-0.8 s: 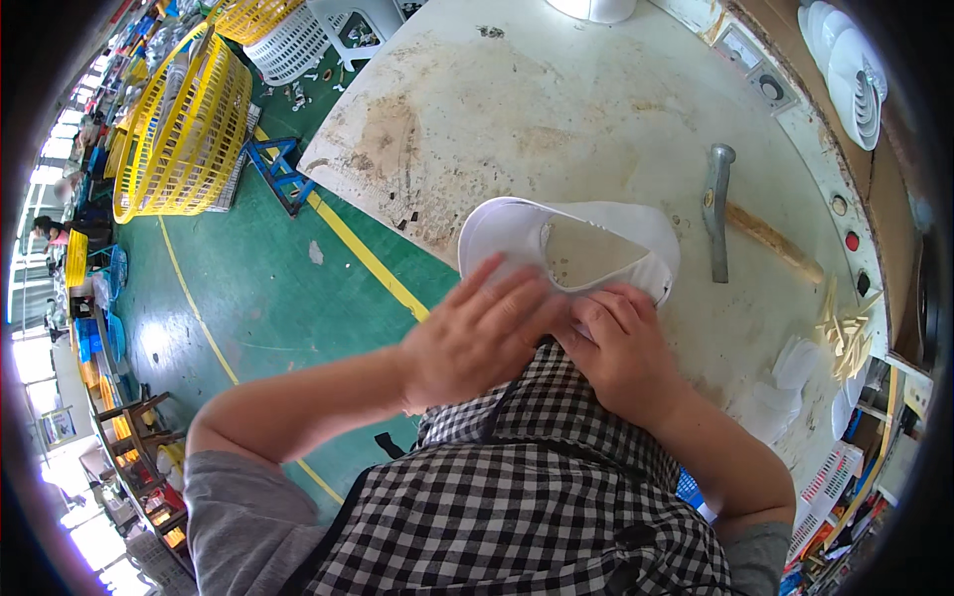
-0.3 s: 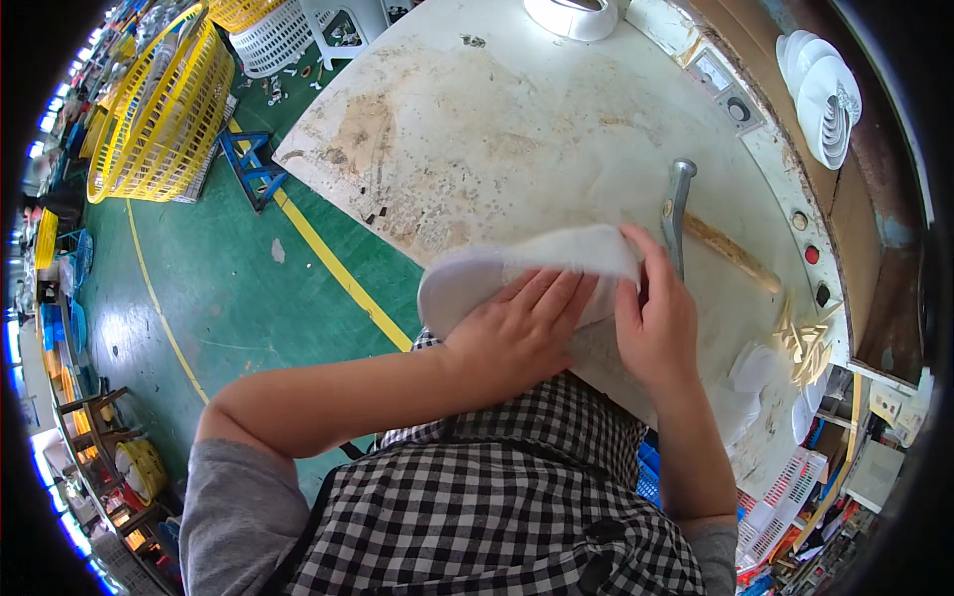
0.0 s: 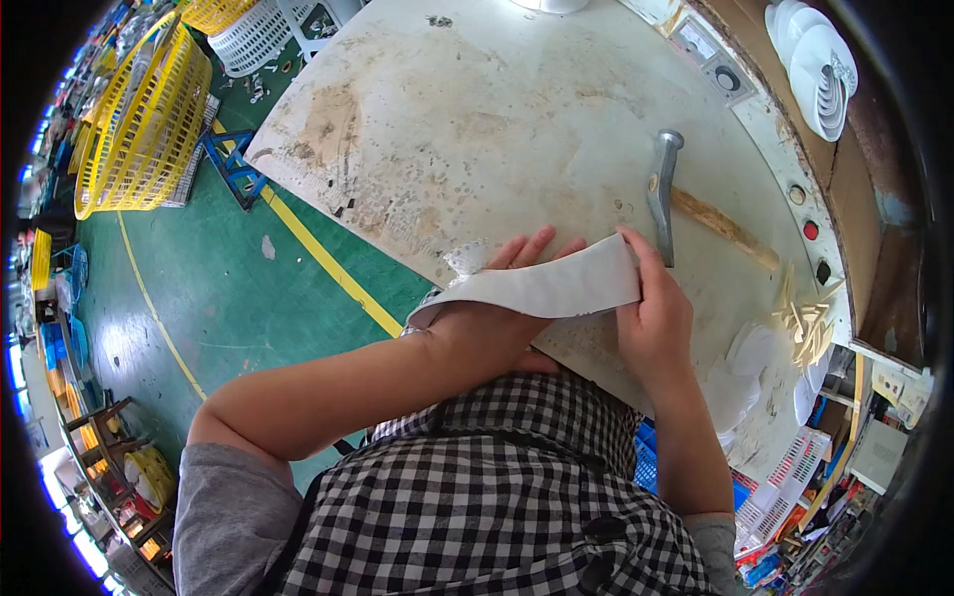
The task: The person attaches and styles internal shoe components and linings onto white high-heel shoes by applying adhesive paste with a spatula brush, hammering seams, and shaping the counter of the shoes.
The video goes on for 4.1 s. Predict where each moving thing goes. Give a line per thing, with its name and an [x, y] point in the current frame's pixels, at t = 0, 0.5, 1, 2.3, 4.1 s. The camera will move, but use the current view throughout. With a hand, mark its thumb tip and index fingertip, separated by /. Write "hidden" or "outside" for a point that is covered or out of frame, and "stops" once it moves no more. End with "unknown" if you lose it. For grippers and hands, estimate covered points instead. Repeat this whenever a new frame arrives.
white shoe upper: [537, 288] [540, 265] [549, 233] [555, 239] [542, 291]
left hand: [556, 363]/[575, 269] [531, 353]/[559, 309] [563, 341]/[581, 273] [587, 320]/[594, 300] [535, 376]/[564, 360]
right hand: [624, 282]/[626, 231] [625, 289]/[632, 222] [627, 285]/[635, 251] stops

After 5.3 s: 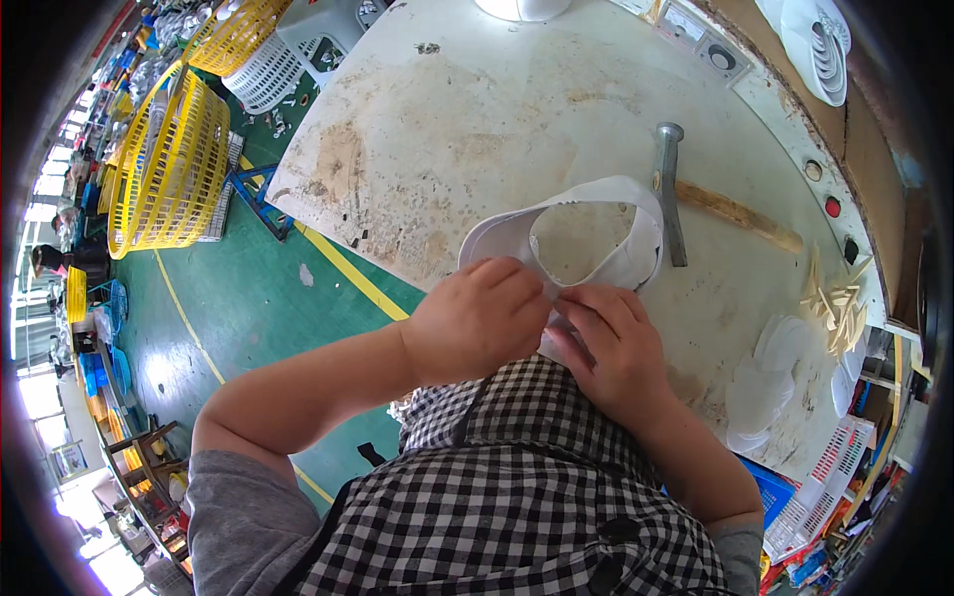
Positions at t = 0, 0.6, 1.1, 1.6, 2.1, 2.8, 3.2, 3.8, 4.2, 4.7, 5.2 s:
white shoe upper: [563, 253] [564, 258] [573, 256] [568, 258] [560, 264] [553, 272] [565, 261] [582, 277] [586, 275] [555, 242] [590, 235]
left hand: [524, 334]/[540, 305] [511, 348]/[534, 321] [533, 325]/[558, 290] [508, 328]/[539, 296] [499, 343]/[535, 312] [484, 289]/[480, 270] [489, 237]/[480, 236] [512, 288]/[494, 250] [577, 368]/[593, 307] [520, 330]/[553, 289] [541, 339]/[550, 288]
right hand: [558, 339]/[565, 305] [568, 339]/[571, 307] [572, 328]/[577, 307] [577, 330]/[577, 297] [574, 350]/[562, 322] [563, 384]/[550, 345] [505, 380]/[495, 282] [609, 389]/[596, 372] [659, 238]/[677, 196] [623, 309]/[674, 231] [602, 368]/[615, 325]

